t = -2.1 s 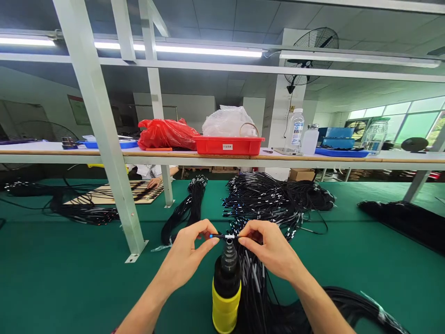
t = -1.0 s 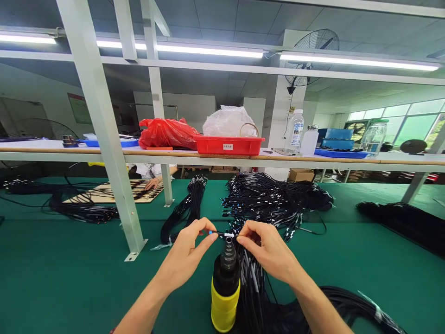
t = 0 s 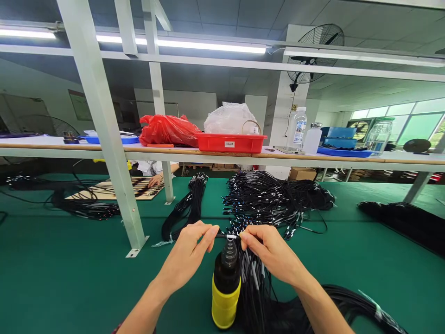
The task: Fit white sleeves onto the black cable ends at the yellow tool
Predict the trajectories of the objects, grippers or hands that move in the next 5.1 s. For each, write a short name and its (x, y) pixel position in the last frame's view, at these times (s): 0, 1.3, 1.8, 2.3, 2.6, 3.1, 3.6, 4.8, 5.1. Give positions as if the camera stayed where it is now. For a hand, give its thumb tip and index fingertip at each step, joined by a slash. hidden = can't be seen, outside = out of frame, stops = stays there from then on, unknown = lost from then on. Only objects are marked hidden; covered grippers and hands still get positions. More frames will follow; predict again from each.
black cable with white sleeve: (232, 237) (270, 254) (271, 254) hidden hidden hidden hidden hidden hidden
black cable with white sleeve: hidden outside outside (199, 279) (232, 246) (230, 239) (233, 236) stops
left hand: (218, 226)/(209, 252) outside outside (176, 286)/(176, 276) (229, 247)/(219, 265) (222, 240)/(210, 260) (221, 228)/(211, 252) (223, 229)/(215, 243) (221, 227)/(213, 248)
right hand: (242, 232)/(247, 252) (274, 259)/(273, 262) (276, 255)/(273, 257) (261, 267)/(249, 247) (245, 248)/(247, 262) (243, 234)/(246, 247) (242, 233)/(250, 243) (241, 232)/(244, 246) (241, 233)/(243, 246)

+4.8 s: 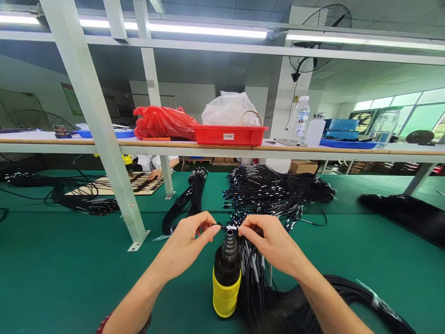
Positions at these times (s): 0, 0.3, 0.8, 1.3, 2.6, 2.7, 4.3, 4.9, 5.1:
black cable with white sleeve: hidden hidden hidden hidden hidden hidden (203, 265) (229, 235) (231, 230)
left hand: (222, 224)/(213, 238) (220, 222)/(211, 243) (219, 221)/(210, 243) (218, 221)/(211, 245) (222, 224)/(215, 235) (221, 225)/(217, 232) (195, 268)/(183, 274) (213, 235)/(203, 250) (217, 228)/(199, 245)
right hand: (240, 227)/(243, 241) (240, 228)/(242, 240) (241, 227)/(240, 242) (241, 229)/(240, 238) (245, 228)/(246, 239) (245, 229)/(247, 239) (244, 274)/(232, 244) (238, 230)/(249, 239) (238, 226)/(249, 236)

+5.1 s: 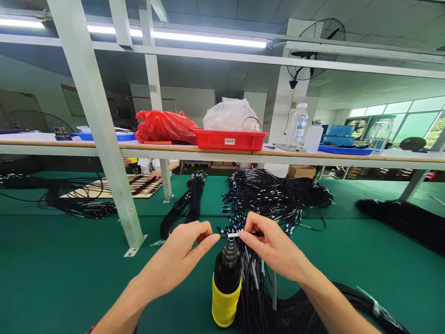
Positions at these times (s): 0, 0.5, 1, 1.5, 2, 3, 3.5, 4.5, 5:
black cable with white sleeve: (233, 235) (233, 233) (233, 233) (232, 234) (233, 231) (231, 234) (230, 234) (265, 245) (277, 249)
left hand: (219, 233)/(201, 251) (220, 229)/(209, 247) (221, 232)/(212, 243) (221, 227)/(213, 248) (221, 225)/(214, 247) (219, 228)/(213, 243) (217, 227)/(213, 238) unknown
right hand: (240, 231)/(251, 241) (240, 231)/(249, 239) (241, 232)/(245, 242) (242, 234)/(244, 245) (244, 231)/(241, 243) (242, 237)/(245, 248) (240, 237)/(246, 248) unknown

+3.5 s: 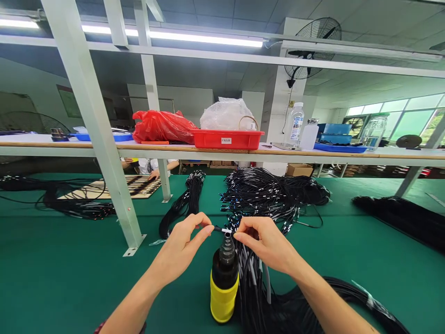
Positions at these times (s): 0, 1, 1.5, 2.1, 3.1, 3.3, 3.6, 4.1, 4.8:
black cable with white sleeve: (227, 231) (261, 242) (273, 246) hidden hidden hidden hidden hidden hidden
black cable with white sleeve: hidden hidden hidden (223, 253) (227, 230) stops

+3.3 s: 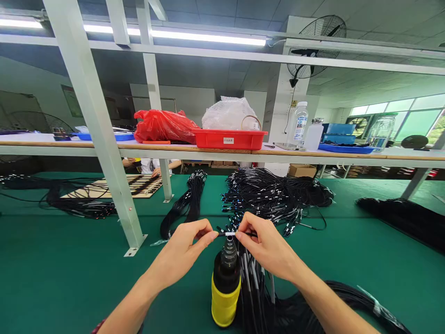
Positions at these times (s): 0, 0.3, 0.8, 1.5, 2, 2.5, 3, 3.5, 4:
left hand: (219, 229)/(209, 246) (221, 232)/(212, 243) (220, 229)/(213, 247) (219, 229)/(214, 239) (221, 230)/(217, 242) (221, 229)/(220, 240) (222, 229)/(218, 240) (220, 228)/(215, 239) (221, 229)/(214, 243)

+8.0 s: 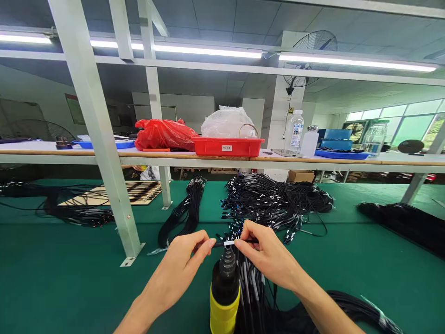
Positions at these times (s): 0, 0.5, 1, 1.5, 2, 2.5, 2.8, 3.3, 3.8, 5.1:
black cable with white sleeve: (229, 243) (229, 242) (228, 242) (227, 241) (228, 241) (228, 242) (228, 241) (225, 240) (228, 247) (232, 281)
left hand: (215, 238)/(205, 260) (218, 238)/(210, 255) (215, 235)/(207, 261) (218, 240)/(213, 248) (216, 240)/(212, 254) (216, 239)/(214, 250) (215, 237)/(211, 252) (212, 234)/(206, 253) (213, 245)/(211, 258) (213, 272)/(204, 310)
right hand: (237, 240)/(247, 248) (237, 242)/(247, 248) (239, 240)/(238, 251) (239, 239)/(237, 249) (240, 241)/(238, 248) (242, 242)/(239, 247) (240, 242)/(239, 251) (237, 241)/(239, 253) (241, 248)/(243, 260) (245, 268)/(254, 296)

